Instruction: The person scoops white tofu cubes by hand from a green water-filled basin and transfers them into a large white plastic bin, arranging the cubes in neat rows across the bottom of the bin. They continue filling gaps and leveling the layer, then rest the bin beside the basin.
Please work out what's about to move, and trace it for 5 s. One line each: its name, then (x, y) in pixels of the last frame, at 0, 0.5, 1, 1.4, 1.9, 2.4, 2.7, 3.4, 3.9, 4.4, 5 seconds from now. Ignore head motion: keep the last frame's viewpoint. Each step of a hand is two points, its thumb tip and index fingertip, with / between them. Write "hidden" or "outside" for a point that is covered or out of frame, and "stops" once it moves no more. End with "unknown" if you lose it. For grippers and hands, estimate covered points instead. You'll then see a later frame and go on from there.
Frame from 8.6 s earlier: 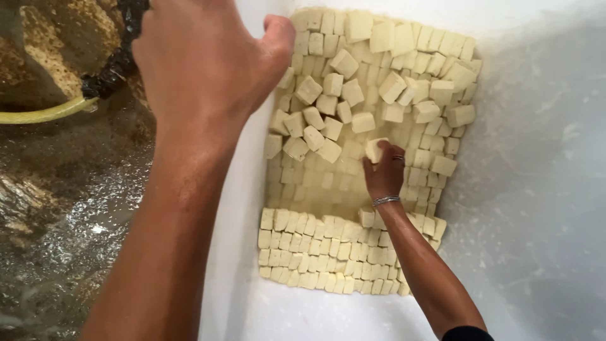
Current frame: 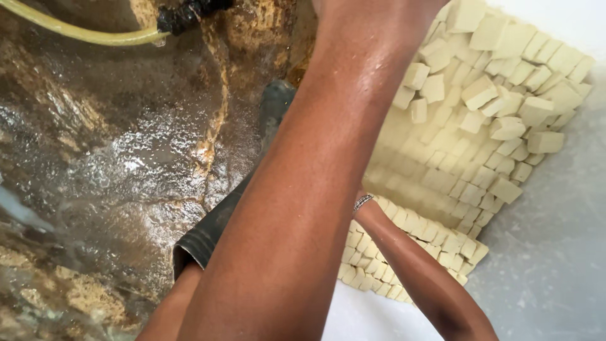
right hand: (316, 173)/(322, 158) (323, 176)/(321, 165) (408, 113)/(420, 95) (341, 146)/(344, 130) (332, 150)/(338, 140) (319, 154)/(324, 150) (373, 159)/(377, 150) (401, 172)/(399, 163) (466, 96)/(500, 75) (482, 181)/(498, 164) (525, 143)/(534, 127)

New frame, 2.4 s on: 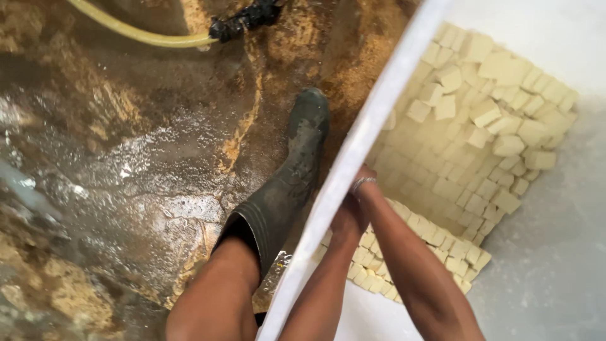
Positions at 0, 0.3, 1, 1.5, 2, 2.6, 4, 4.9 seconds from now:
left hand: (360, 190)/(343, 169) (354, 179)/(356, 170) (381, 178)/(374, 146) outside outside outside outside outside
right hand: (332, 164)/(336, 161) (384, 170)/(387, 164) (409, 184)/(407, 176) (469, 120)/(499, 103) (481, 199)/(495, 184) (518, 167)/(526, 154) (421, 52)/(435, 51) (483, 176)/(496, 165)

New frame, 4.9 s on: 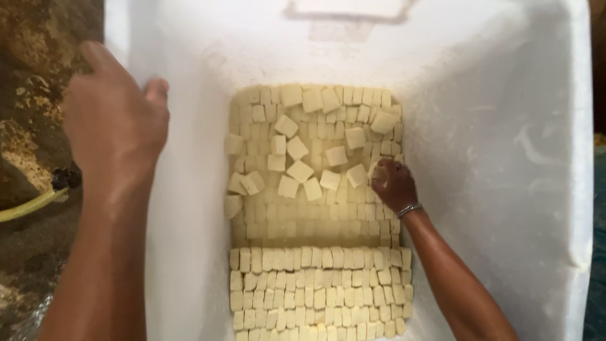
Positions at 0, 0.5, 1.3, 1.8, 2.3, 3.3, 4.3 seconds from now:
white tofu cube: (357, 175) (346, 176) (318, 182) (354, 213) hidden hidden hidden
left hand: (162, 85)/(109, 67) (169, 82)/(110, 58) (166, 74)/(110, 48) (154, 78)/(104, 60) (161, 66)/(124, 39) (168, 71)/(120, 55) (167, 68)/(114, 45)
right hand: (375, 179)/(379, 165) (350, 177)/(359, 162) (329, 190)/(327, 168) (379, 217)/(357, 194) (378, 244)/(378, 240) (361, 221)/(371, 199) (332, 134)/(340, 121)

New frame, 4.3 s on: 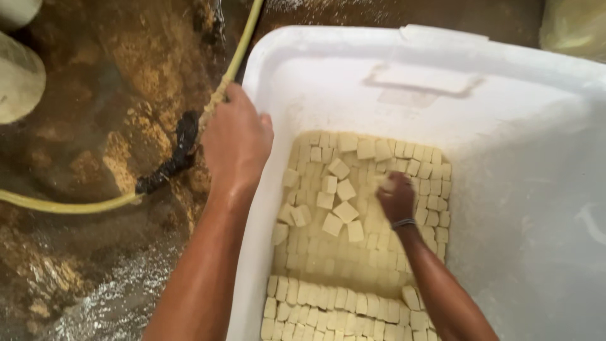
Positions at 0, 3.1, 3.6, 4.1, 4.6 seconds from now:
white tofu cube: (332, 224) (332, 224) (332, 224) (333, 229) (354, 185)
right hand: (379, 183)/(389, 172) (362, 251)/(352, 231) (351, 237)/(349, 228) (341, 237)/(343, 225) (348, 194)/(359, 185)

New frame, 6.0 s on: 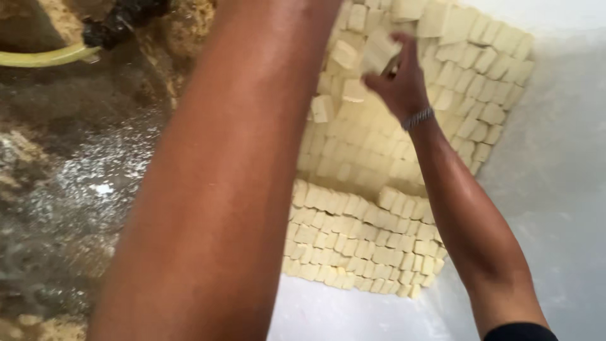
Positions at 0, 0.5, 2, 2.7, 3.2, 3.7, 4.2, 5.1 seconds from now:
right hand: (366, 83)/(391, 46) (367, 197)/(358, 177) (317, 107)/(338, 93) (345, 197)/(329, 166) (404, 46)/(414, 13) (423, 42)/(449, 17) (394, 12)/outside (315, 192)/(298, 166)

